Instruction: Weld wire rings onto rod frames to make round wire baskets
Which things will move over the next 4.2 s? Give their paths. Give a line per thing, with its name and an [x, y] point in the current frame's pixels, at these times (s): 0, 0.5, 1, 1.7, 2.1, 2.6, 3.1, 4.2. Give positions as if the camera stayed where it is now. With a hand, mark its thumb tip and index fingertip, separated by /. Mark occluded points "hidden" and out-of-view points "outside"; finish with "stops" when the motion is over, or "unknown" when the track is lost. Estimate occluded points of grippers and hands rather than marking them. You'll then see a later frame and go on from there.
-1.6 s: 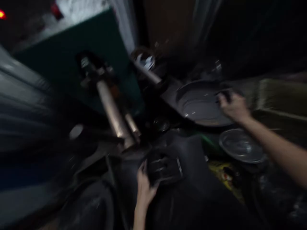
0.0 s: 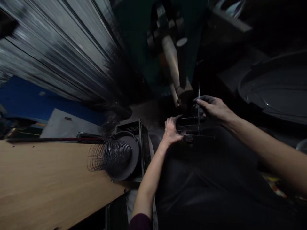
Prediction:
round wire basket: [194, 128] [189, 121] [190, 120] [188, 119] [187, 120] [181, 119] [189, 144] [189, 127]
U-shaped handle wire: [199, 99] [196, 102] hidden hidden hidden [181, 100] [184, 119] [188, 107]
U-shaped handle wire: hidden hidden hidden hidden hidden hidden [270, 105] [221, 83]
left hand: [186, 131]/[182, 116] [183, 124]/[172, 113] [183, 122]/[170, 111] [182, 120]/[168, 110] [181, 119]/[168, 109] unknown
right hand: [196, 101]/[195, 101] [181, 97]/[185, 98] [179, 97]/[187, 98] [179, 101]/[183, 96] [176, 99]/[183, 97] [180, 93]/[178, 94] [277, 109]/[283, 105] [215, 88]/[212, 86]

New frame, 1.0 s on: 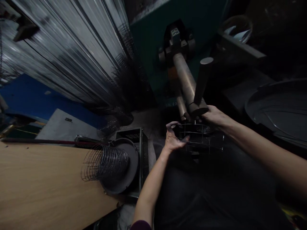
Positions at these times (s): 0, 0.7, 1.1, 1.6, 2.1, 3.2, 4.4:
round wire basket: [198, 136] [195, 134] [194, 136] [188, 134] [194, 160] [196, 144] [189, 134]
U-shaped handle wire: hidden hidden hidden [189, 113] [189, 133] [196, 122] hidden
U-shaped handle wire: hidden hidden hidden hidden [280, 128] [233, 102] hidden
right hand: [187, 111]/[196, 113] [186, 114]/[191, 110] [184, 112]/[191, 112] [188, 107]/[186, 108] [288, 132]/[294, 130] [226, 106]/[223, 104] [187, 111]/[197, 107]

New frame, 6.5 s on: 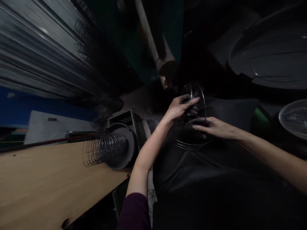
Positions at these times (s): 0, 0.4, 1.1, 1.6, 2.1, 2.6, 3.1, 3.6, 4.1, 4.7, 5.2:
round wire basket: [192, 131] [187, 130] [180, 109] [174, 100] [175, 99] [174, 101] [171, 102] [170, 103] [185, 105] [194, 124] [207, 165]
left hand: [205, 96]/[200, 102] [179, 147]/[186, 137] [175, 112]/[166, 101] [170, 104]/[160, 93] [169, 103]/[158, 91] [165, 103]/[157, 94] [162, 103]/[148, 93] [160, 102]/[147, 92] [167, 117]/[162, 96] [173, 113]/[176, 119] [174, 115]/[177, 112]
right hand: [188, 130]/[185, 129] [191, 124]/[193, 121] [178, 82]/[179, 82] [174, 81]/[172, 77] [169, 81]/[170, 77] unknown

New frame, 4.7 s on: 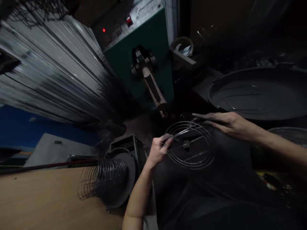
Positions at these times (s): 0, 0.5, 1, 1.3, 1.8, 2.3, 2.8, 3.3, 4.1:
round wire basket: [189, 146] [213, 194] [213, 190] [213, 189] [210, 187] [206, 178] [204, 176] [205, 174] [191, 156]
left hand: [172, 136]/[175, 141] [174, 139]/[177, 136] [173, 137]/[178, 128] [171, 135]/[175, 126] [163, 126]/[166, 122] [162, 122]/[165, 118] [161, 122]/[162, 121] [164, 121]/[163, 121] [161, 156]/[173, 160]
right hand: [209, 123]/[197, 119] [203, 135]/[199, 132] [201, 130]/[191, 126] [198, 127]/[186, 123] [186, 120]/[175, 115] [184, 117]/[175, 113] [181, 117]/[175, 114] [178, 115]/[179, 114] [209, 111]/[205, 113]

